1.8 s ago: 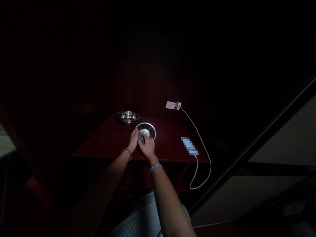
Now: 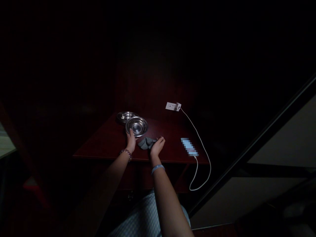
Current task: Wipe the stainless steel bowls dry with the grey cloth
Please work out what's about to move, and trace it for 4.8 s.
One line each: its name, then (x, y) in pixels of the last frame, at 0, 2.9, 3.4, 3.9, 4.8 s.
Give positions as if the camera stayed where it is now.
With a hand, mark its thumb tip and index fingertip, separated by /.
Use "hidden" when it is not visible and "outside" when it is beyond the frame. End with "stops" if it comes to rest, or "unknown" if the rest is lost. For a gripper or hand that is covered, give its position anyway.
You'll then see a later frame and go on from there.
small stainless steel bowl: (136, 127) (177, 127) stops
left hand: (131, 127)/(128, 125) (152, 143)/(154, 141) (148, 140)/(149, 136) (133, 119)/(132, 120) (136, 113)/(135, 115)

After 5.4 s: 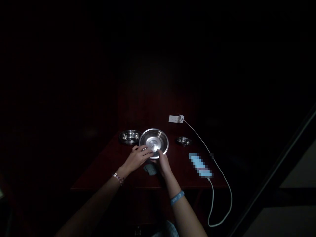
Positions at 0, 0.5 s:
large stainless steel bowl: (154, 144) (141, 153)
left hand: (148, 156)/(154, 156) (133, 151)/(137, 148)
right hand: (158, 147)/(155, 146) (151, 150)/(144, 153)

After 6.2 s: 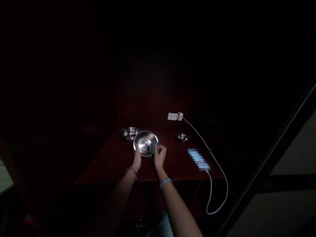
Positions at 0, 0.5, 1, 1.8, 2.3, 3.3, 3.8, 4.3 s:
large stainless steel bowl: (146, 144) (148, 143) (149, 144) (150, 144) (149, 144) (154, 142) (154, 143) (153, 144)
grey cloth: (155, 147) (158, 149) (158, 149) (159, 150) (158, 151) (161, 150) stops
left hand: (136, 143)/(141, 141) (138, 142)/(139, 138) (140, 141)/(141, 138) (144, 144)/(145, 143) (142, 144)/(143, 142) (153, 149)/(152, 146) (150, 149)/(151, 146) (147, 146)/(147, 143)
right hand: (156, 145)/(155, 149) (156, 146)/(163, 146) (155, 145)/(155, 147) (155, 147)/(155, 148) (155, 148)/(153, 150) (159, 146)/(157, 148) (161, 147)/(160, 147) (161, 147)/(160, 147)

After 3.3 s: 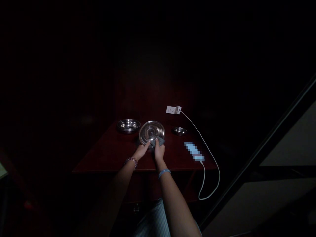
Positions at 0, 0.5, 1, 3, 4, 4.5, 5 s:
left hand: (151, 141)/(150, 138) (148, 141)/(149, 137) (145, 137)/(145, 135) (143, 135)/(144, 133) (151, 143)/(151, 138) unknown
right hand: (157, 138)/(155, 140) (158, 139)/(158, 139) (158, 139)/(158, 139) stops

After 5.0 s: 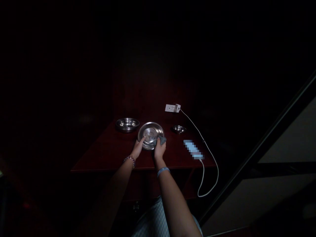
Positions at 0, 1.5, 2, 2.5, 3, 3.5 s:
left hand: (145, 136)/(145, 133) (142, 138)/(142, 137) (147, 137)/(143, 130) (150, 141)/(150, 136) (146, 139)/(144, 133) (144, 139)/(140, 131)

